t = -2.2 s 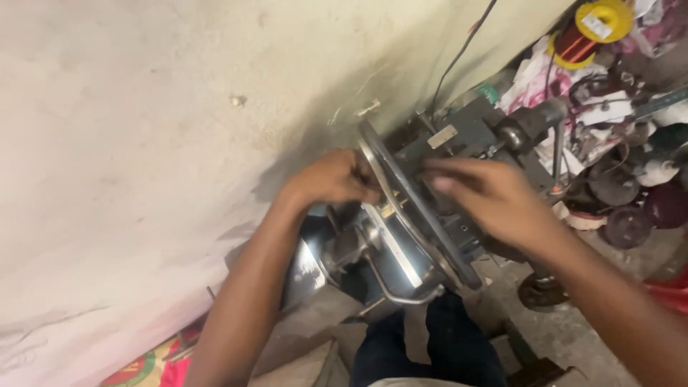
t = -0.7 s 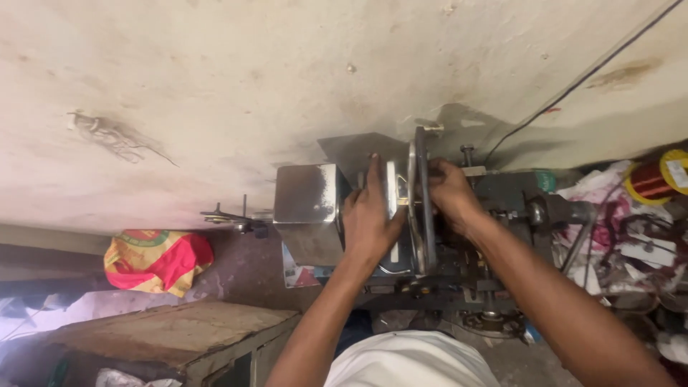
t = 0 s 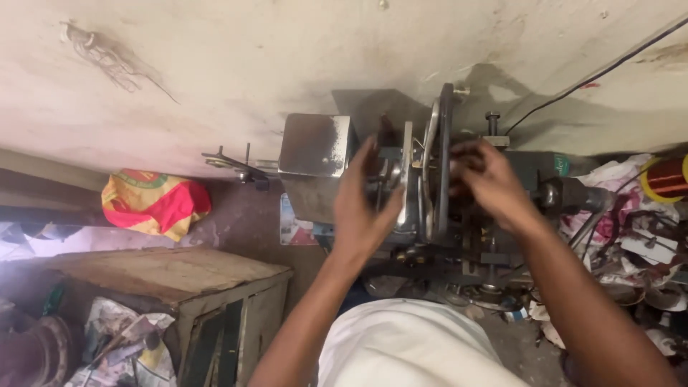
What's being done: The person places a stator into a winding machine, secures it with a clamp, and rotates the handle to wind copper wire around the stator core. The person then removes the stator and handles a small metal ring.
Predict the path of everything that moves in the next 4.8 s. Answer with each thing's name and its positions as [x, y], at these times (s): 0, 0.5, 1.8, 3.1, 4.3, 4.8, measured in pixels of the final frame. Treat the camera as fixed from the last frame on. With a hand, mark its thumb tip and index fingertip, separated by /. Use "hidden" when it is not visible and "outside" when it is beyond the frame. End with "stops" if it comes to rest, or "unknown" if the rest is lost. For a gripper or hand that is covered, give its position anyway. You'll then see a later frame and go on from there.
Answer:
brass wire guide: hidden hidden hidden [551, 214] [426, 196] [426, 199]
left hand: [398, 201]/[368, 150] [388, 246]/[386, 233] [362, 231]/[363, 227] [394, 201]/[393, 200] [402, 201]/[400, 197] [405, 201]/[403, 195]
right hand: [453, 163]/[454, 145] [490, 240]/[494, 224] [384, 230]/[383, 237] [559, 225]/[558, 209] [439, 198]/[437, 183] [437, 194]/[438, 180]

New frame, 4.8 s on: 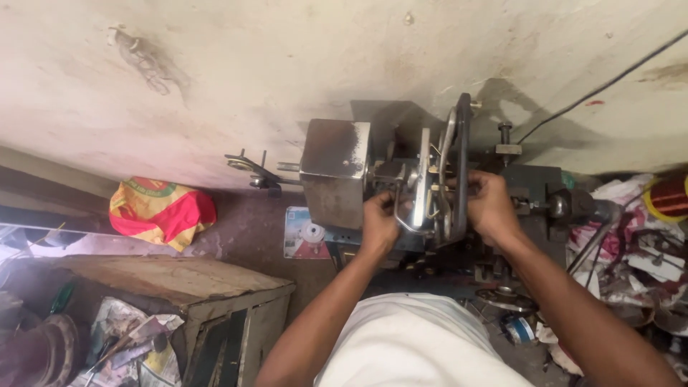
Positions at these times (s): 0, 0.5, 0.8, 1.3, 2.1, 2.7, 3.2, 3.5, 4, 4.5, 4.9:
left hand: [412, 204]/[410, 198] [407, 210]/[405, 202] [409, 203]/[399, 198] [406, 209]/[393, 197] [394, 245]/[391, 234] [414, 174]/[428, 170] [416, 181]/[421, 177] [416, 183]/[426, 176] [411, 182]/[425, 173] [408, 191]/[420, 174] [413, 188]/[429, 174]

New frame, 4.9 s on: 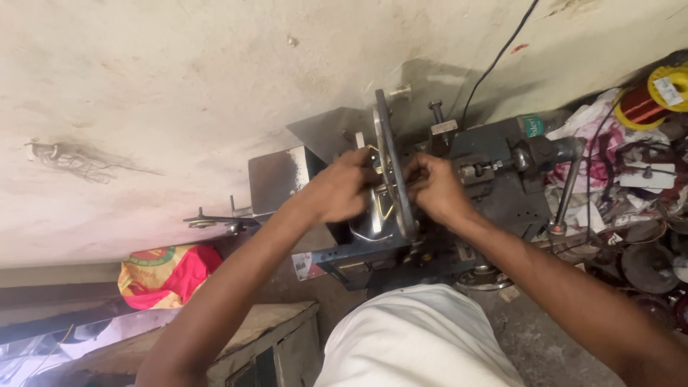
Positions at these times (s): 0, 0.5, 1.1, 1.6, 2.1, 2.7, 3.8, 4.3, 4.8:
left hand: [363, 198]/[376, 179] [370, 242]/[350, 220] [368, 244]/[355, 219] [353, 200]/[367, 193] [357, 199]/[374, 185] [366, 196]/[382, 163] [367, 196]/[386, 178] [362, 197]/[384, 183] [364, 204]/[387, 191]
right hand: [410, 194]/[403, 179] [402, 194]/[397, 177] [396, 191]/[402, 177] [410, 193]/[405, 178] [405, 193]/[407, 173] [409, 197]/[405, 176] [412, 192]/[412, 175] [531, 216]/[531, 212] [451, 236]/[469, 237]

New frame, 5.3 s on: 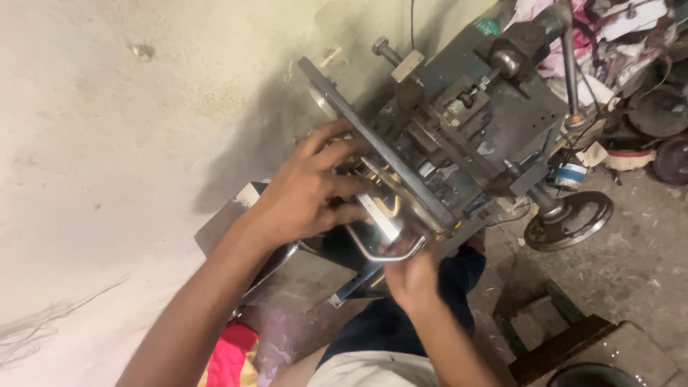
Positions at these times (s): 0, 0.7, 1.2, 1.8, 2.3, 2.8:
left hand: [364, 220]/[374, 189] [364, 223]/[375, 192] [360, 221]/[378, 196] [370, 222]/[385, 193] [365, 223]/[378, 191] [366, 209]/[338, 162]
right hand: [402, 231]/[396, 219] [405, 212]/[389, 209] [422, 222]/[395, 211] [451, 231]/[415, 210] [456, 247]/[416, 226] [424, 258]/[409, 242]

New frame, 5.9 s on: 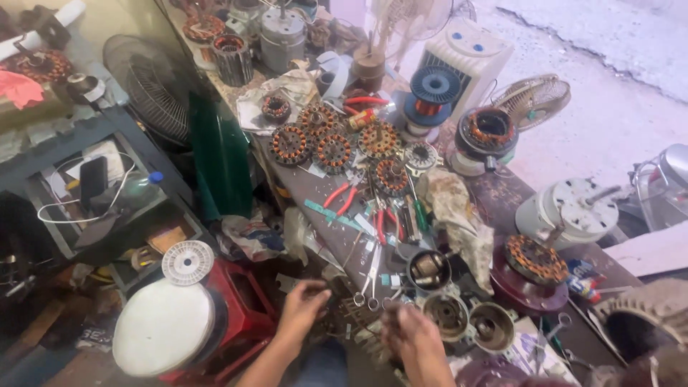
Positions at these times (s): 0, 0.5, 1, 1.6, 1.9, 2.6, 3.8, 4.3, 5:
stator with copper coils and steel shaft: [378, 140] [391, 197] [439, 307] outside outside hidden hidden hidden hidden
right hand: [408, 317]/[399, 308] [405, 186]/[390, 194] [465, 370]/outside outside outside outside unknown

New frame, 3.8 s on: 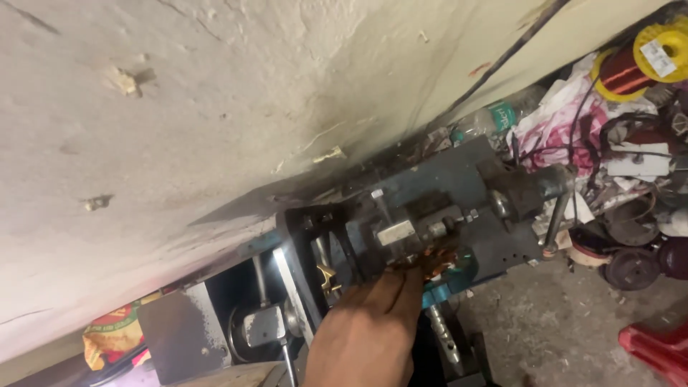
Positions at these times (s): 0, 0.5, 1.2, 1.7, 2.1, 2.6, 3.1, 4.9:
stator with copper coils and steel shaft: [441, 271] [446, 272] [402, 346] outside outside outside outside outside
left hand: [392, 327]/[411, 272] [398, 315]/[413, 266] [432, 297]/[455, 281] [471, 339]/[465, 316] [462, 334]/[470, 301] [460, 315]/[463, 292] [436, 310]/[425, 289] [444, 330]/[465, 281]

